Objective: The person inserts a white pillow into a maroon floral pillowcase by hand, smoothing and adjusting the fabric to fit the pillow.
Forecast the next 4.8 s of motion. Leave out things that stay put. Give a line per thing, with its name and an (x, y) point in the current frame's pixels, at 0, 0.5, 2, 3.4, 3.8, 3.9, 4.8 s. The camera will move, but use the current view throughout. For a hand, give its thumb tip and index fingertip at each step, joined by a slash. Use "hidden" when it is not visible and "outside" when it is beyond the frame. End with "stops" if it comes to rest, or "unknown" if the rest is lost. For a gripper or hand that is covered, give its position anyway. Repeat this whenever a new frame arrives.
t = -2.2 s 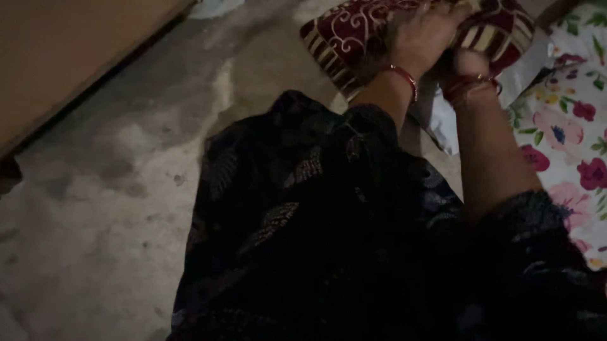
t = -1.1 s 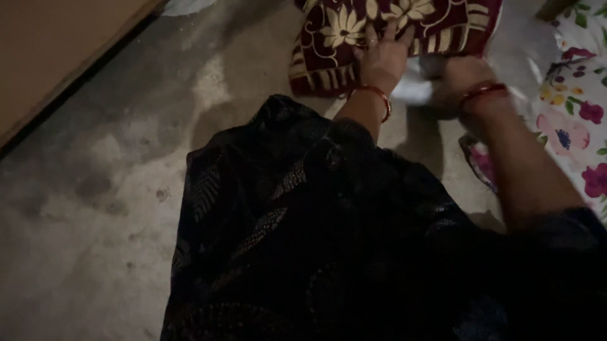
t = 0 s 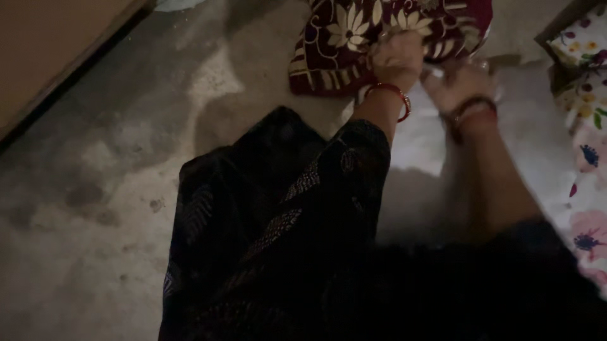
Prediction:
maroon floral pillowcase: (389, 28) (382, 23) (354, 40) (362, 44) (375, 40) (379, 42) (377, 51)
white satin pillow: (465, 156) (453, 159) (399, 173) (404, 164) (422, 153) (428, 152) (413, 151)
left hand: (412, 49)/(404, 54) (410, 33)/(407, 50) (429, 83)/(419, 81) (399, 98)/(408, 92) (395, 96)/(399, 89) (390, 99)/(394, 91) (364, 84)/(371, 70)
right hand: (424, 73)/(439, 62) (421, 74)/(432, 92) (399, 108)/(407, 100) (429, 99)/(451, 86) (368, 135)/(379, 120) (369, 133)/(379, 122) (387, 104)/(404, 90)

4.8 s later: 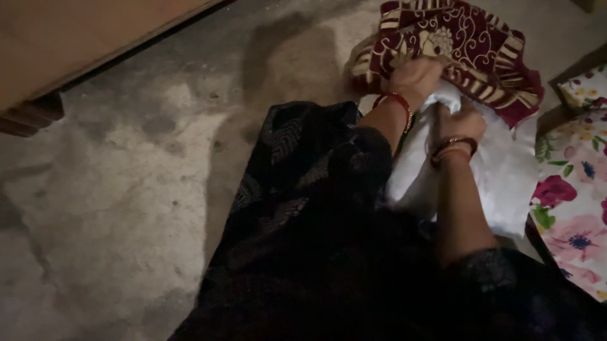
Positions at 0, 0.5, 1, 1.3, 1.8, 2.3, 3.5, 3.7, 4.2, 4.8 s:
maroon floral pillowcase: (446, 52) (454, 73) (460, 83) (463, 92) (452, 90) (454, 87) (458, 88) (454, 89) (441, 86) (444, 75)
white satin pillow: (455, 156) (458, 168) (451, 172) (454, 182) (445, 179) (460, 190) (451, 183) (450, 182) (458, 177) (468, 157)
left hand: (426, 82)/(434, 70) (501, 123)/(502, 118) (454, 136)/(458, 140) (441, 153)/(438, 146) (429, 83)/(390, 63) (520, 170)/(541, 119) (490, 132)/(515, 110) (484, 137)/(505, 112) (495, 154)/(501, 120) (517, 83)/(492, 45)
right hand: (441, 106)/(460, 97) (469, 121)/(481, 112) (488, 123)/(503, 111) (524, 149)/(540, 140) (520, 144)/(534, 132) (522, 149)/(537, 135) (485, 155)/(488, 151) (478, 148)/(492, 136) (531, 137)/(525, 120) (533, 96)/(543, 86)

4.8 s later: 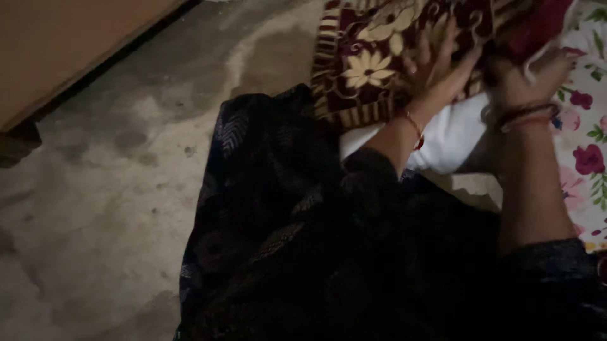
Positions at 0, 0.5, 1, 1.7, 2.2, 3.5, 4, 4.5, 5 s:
maroon floral pillowcase: (413, 52) (387, 15) (377, 9) (372, 6) (369, 17) (378, 18) (373, 26) (375, 28) (321, 57)
white satin pillow: (446, 133) (443, 82) (433, 85) (423, 97) (418, 103) (416, 106) (420, 105) (426, 106) (393, 116)
left hand: (484, 52)/(456, 15) (359, 57)/(350, 44) (379, 55)/(379, 30) (371, 44)/(373, 42) (359, 51)/(361, 50) (354, 42)/(341, 30) (329, 40)/(328, 43) (330, 36)/(328, 37) (350, 42)/(357, 14)
right hand: (504, 63)/(513, 52) (378, 105)/(384, 94) (396, 78)/(428, 48) (370, 74)/(378, 35) (348, 84)/(365, 50) (368, 61)/(389, 48) (409, 53)/(413, 43) (411, 55)/(418, 49) (402, 98)/(406, 91)

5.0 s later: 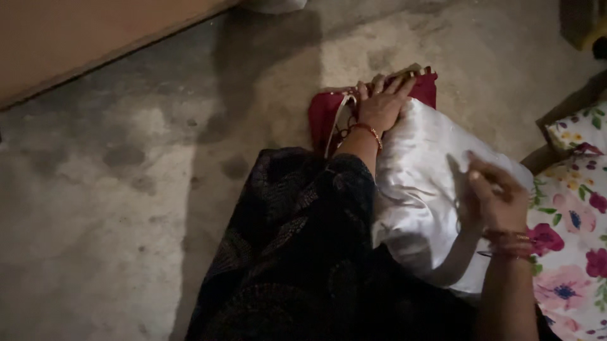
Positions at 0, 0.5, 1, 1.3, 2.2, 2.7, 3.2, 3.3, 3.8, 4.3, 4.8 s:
maroon floral pillowcase: (365, 109) (371, 105) (384, 96) (375, 102) (385, 69) (380, 88) (389, 100) (395, 89) (413, 74) (414, 61) (414, 71)
white satin pillow: (446, 194) (458, 182) (482, 166) (466, 187) (466, 165) (468, 176) (457, 155) (459, 159) (426, 160) (427, 144) (427, 162)
left hand: (402, 102)/(414, 76) (417, 95)/(418, 74) (424, 81)/(431, 48) (404, 107)/(425, 98) (398, 98)/(405, 72) (405, 125)/(411, 104) (419, 120)/(424, 96) (430, 87)/(425, 65) (386, 97)/(381, 86) (384, 87)/(384, 87) (385, 111)/(382, 114)
right hand: (463, 179)/(463, 170) (427, 141)/(450, 108) (464, 109)/(503, 87) (473, 116)/(487, 134) (418, 128)/(430, 94) (408, 160)/(446, 122) (448, 151)/(472, 125) (446, 164)/(458, 145) (394, 144)/(410, 112) (383, 116)/(415, 73) (401, 137)/(408, 106)

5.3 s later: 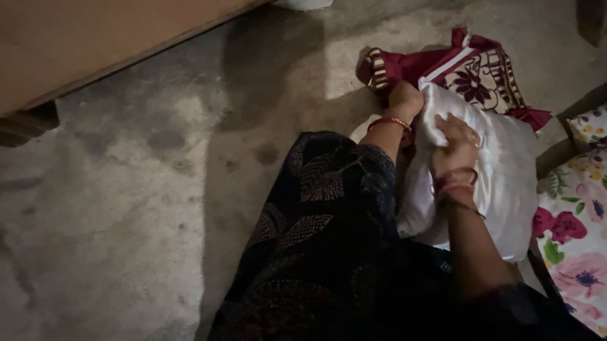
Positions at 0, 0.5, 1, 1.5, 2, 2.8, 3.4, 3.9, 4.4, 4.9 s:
maroon floral pillowcase: (451, 74) (456, 73) (474, 79) (474, 67) (433, 71) (473, 78) (494, 82) (497, 74) (503, 91) (493, 87)
white satin pillow: (469, 170) (474, 177) (468, 172) (480, 172) (476, 158) (459, 152) (481, 150) (474, 148) (482, 162) (478, 159)
left hand: (419, 91)/(414, 93) (430, 80)/(427, 74) (452, 104)/(456, 92) (492, 89)/(492, 84) (529, 69)/(523, 77) (487, 128)/(491, 120) (469, 113)/(475, 96) (442, 88)/(450, 74) (464, 108)/(468, 107) (437, 105)/(430, 85)
right hand: (448, 151)/(437, 120) (421, 154)/(431, 126) (436, 134)/(447, 120) (524, 142)/(549, 153) (489, 149)/(531, 117) (451, 149)/(471, 137) (441, 136)/(484, 112) (394, 140)/(426, 117) (428, 128)/(446, 118) (406, 159)/(418, 135)

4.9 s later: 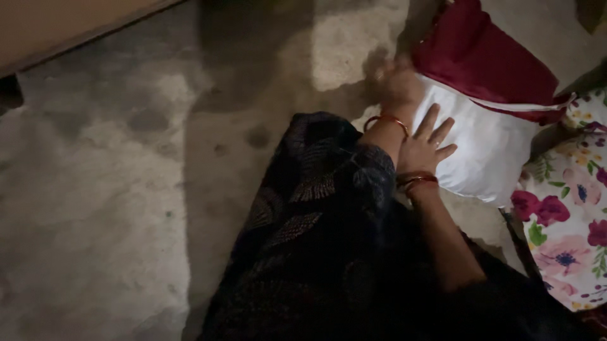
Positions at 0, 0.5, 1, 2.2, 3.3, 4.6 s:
maroon floral pillowcase: (488, 64) (492, 52) (509, 54) (522, 74) (510, 115) (509, 102)
white satin pillow: (469, 137) (471, 110) (504, 121) (498, 161) (479, 192) (459, 165)
left hand: (432, 83)/(426, 62) (415, 80)/(409, 73) (451, 93)/(456, 90) (460, 115)/(484, 96) (574, 183)/(589, 168) (601, 188)/outside
right hand: (400, 137)/(412, 113) (446, 108)/(464, 85) (445, 116)/(481, 76) (462, 134)/(492, 117) (463, 217)/(490, 184) (538, 191)/(554, 176)

